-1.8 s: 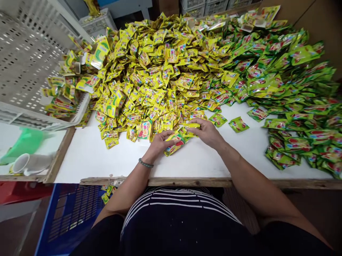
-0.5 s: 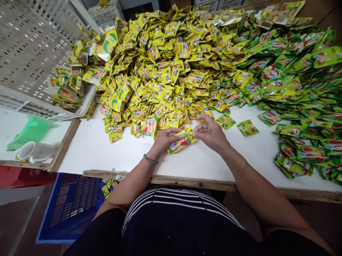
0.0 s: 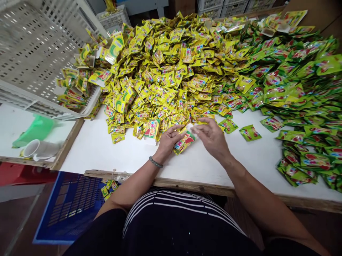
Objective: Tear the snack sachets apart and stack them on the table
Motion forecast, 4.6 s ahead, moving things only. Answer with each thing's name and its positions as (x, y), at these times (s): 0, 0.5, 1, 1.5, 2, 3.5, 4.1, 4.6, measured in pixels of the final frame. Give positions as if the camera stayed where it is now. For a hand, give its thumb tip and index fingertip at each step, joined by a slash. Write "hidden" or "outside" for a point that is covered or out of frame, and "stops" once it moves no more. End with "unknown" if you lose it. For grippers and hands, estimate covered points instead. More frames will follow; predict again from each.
yellow-green watermelon snack box: (185, 141) (185, 143) (186, 144) (185, 145) (183, 143) (193, 168) stops
yellow-green watermelon snack box: (152, 129) (152, 129) (152, 129) (152, 129) (152, 129) (152, 129) (153, 131) (158, 138)
green snack sachet: (228, 126) (228, 126) (228, 126) (228, 126) (228, 126) (207, 129) (197, 137) (198, 133)
left hand: (186, 134)/(183, 127) (189, 136)/(184, 130) (191, 139)/(185, 131) (189, 137)/(187, 135) (186, 134)/(185, 133) (204, 136)/(197, 128) (144, 130)/(156, 116) (153, 141)/(155, 129)
right hand: (195, 130)/(197, 122) (189, 135)/(189, 132) (189, 134)/(190, 132) (192, 137)/(191, 137) (192, 135)/(185, 132) (208, 131)/(212, 129) (196, 137)/(201, 134) (195, 133)/(199, 129)

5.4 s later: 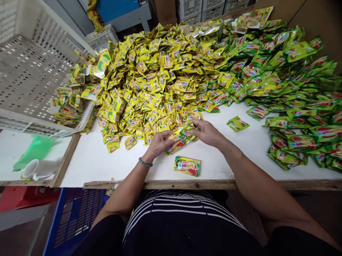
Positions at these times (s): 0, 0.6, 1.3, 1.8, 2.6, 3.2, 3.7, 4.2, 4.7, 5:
yellow-green watermelon snack box: (175, 143) (176, 143) (173, 146) (175, 145) (175, 143) (173, 141) (174, 143) (174, 144) (171, 143) (184, 171)
left hand: (181, 140)/(179, 137) (182, 143)/(181, 136) (181, 147)/(182, 139) (183, 150)/(183, 140) (182, 143)/(181, 135) (176, 138)/(172, 131) (177, 138)/(169, 130) (177, 139)/(172, 130) (172, 136)/(166, 127) (188, 152)/(189, 146)
right hand: (185, 131)/(184, 129) (182, 126)/(190, 127) (179, 137)/(187, 128) (182, 137)/(189, 135) (179, 135)/(177, 136) (174, 136)/(175, 137) (175, 136)/(176, 134) (177, 135)/(175, 138) (172, 141)/(167, 132) (225, 116)/(228, 110)

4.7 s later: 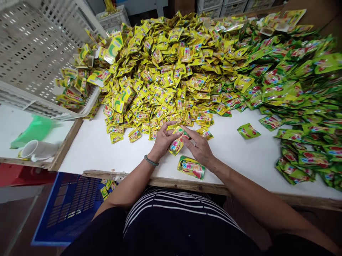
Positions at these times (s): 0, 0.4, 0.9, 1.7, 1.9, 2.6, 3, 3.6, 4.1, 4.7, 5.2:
yellow-green watermelon snack box: (177, 142) (188, 171) stops
yellow-green watermelon snack box: hidden hidden hidden (123, 100) (124, 102) (185, 138) (183, 141) (183, 139) (182, 140) (180, 135) (181, 138)
yellow-green watermelon snack box: (122, 100) (122, 100) (122, 100) (117, 103) (118, 106) (155, 128) stops
green snack sachet: (248, 132) hidden hidden (195, 136) (194, 134) (203, 124) (198, 128) (191, 128) hidden hidden hidden
yellow snack sachet: (205, 134) (205, 134) (203, 132) (190, 138) (189, 137) (196, 127) (193, 130) hidden hidden hidden hidden
left hand: (182, 134)/(175, 124) (195, 153)/(196, 146) (202, 135)/(197, 131) (124, 101)/(108, 103) (122, 110)/(112, 109) (191, 135)/(189, 133) (193, 138)/(189, 133) (194, 143)/(191, 138) (192, 139)/(189, 135) (185, 130)/(179, 123) (184, 130)/(174, 124)
right hand: (181, 139)/(176, 129) (236, 120)/(240, 115) unknown

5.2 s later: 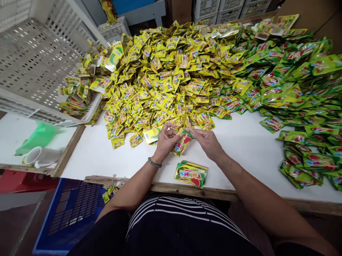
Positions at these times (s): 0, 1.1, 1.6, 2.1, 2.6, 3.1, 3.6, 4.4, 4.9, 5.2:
yellow-green watermelon snack box: (182, 142) (178, 144) (188, 167) (190, 174) stops
yellow-green watermelon snack box: (153, 135) (153, 135) (153, 135) (158, 132) (172, 132) (185, 133) (184, 139) (185, 128) (197, 142) (194, 146)
green snack sachet: hidden hidden hidden (222, 119) (219, 122) (210, 125) (206, 125) (212, 119) (212, 126) (210, 123)
left hand: (185, 135)/(175, 128) (183, 134)/(176, 128) (199, 166)/(195, 158) (163, 140)/(158, 124) (175, 135)/(170, 130) (186, 129)/(181, 124) (182, 136)/(186, 130) (190, 136)/(184, 128) (200, 153)/(191, 139) (196, 147)/(189, 136)
right hand: (187, 133)/(182, 130) (185, 139)/(179, 132) (216, 111)/(213, 110) (221, 114)/(220, 114) (211, 124)/(214, 118) (208, 122)/(210, 117) (205, 125)/(209, 118) (208, 119)/(214, 115) (207, 127)/(212, 120) (206, 126)/(212, 119)

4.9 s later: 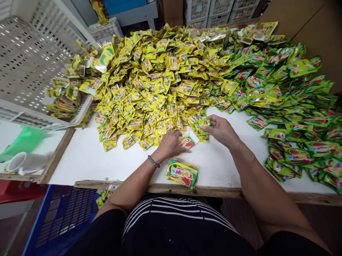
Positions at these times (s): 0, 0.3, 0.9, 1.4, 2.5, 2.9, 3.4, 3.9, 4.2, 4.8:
yellow-green watermelon snack box: (186, 142) (184, 146) (180, 140) (179, 144) (176, 144) (176, 146) (179, 145) (178, 147) (176, 147) (173, 148)
green snack sachet: (203, 126) (201, 123) (197, 124) (191, 131) (185, 133) hidden hidden hidden hidden hidden
yellow snack sachet: (203, 137) (203, 137) (203, 137) (203, 137) (199, 125) (189, 133) (190, 132) (188, 136) (184, 135) (181, 136)
left hand: (192, 153)/(184, 139) (188, 147)/(181, 137) (186, 142)/(178, 135) (185, 138)/(181, 133) (183, 138)/(177, 137) (185, 140)/(182, 138) (186, 140)/(184, 135) (187, 145)/(186, 139) (185, 142)/(185, 135) (184, 143)/(185, 136)
right hand: (198, 128)/(203, 121) (197, 126)/(202, 119) (194, 126)/(198, 121) (190, 134)/(191, 130) (196, 126)/(207, 126) (190, 134)/(200, 131) (187, 132)/(199, 131) (183, 136)/(195, 134) (183, 135)/(188, 133) (184, 138)/(188, 130)

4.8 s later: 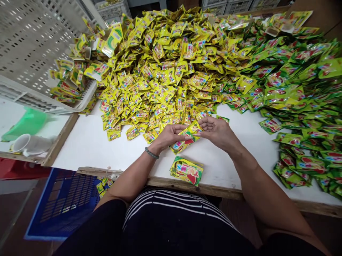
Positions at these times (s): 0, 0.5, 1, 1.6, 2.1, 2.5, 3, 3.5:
yellow-green watermelon snack box: (183, 143) (182, 139) (184, 139) (186, 139) (185, 138) (183, 131) (182, 133) (181, 137)
left hand: (193, 139)/(192, 131) (194, 135)/(192, 127) (193, 136)/(189, 129) (195, 136)/(192, 131) (193, 135)/(189, 128) (187, 126)/(179, 116) (186, 127)/(183, 119) (187, 128)/(180, 122)
right hand: (193, 134)/(197, 125) (192, 126)/(195, 129) (189, 126)/(190, 131) (192, 125)/(191, 129) (185, 132)/(185, 137) (189, 128)/(190, 121) (188, 125)/(188, 122) (186, 128)/(187, 127)

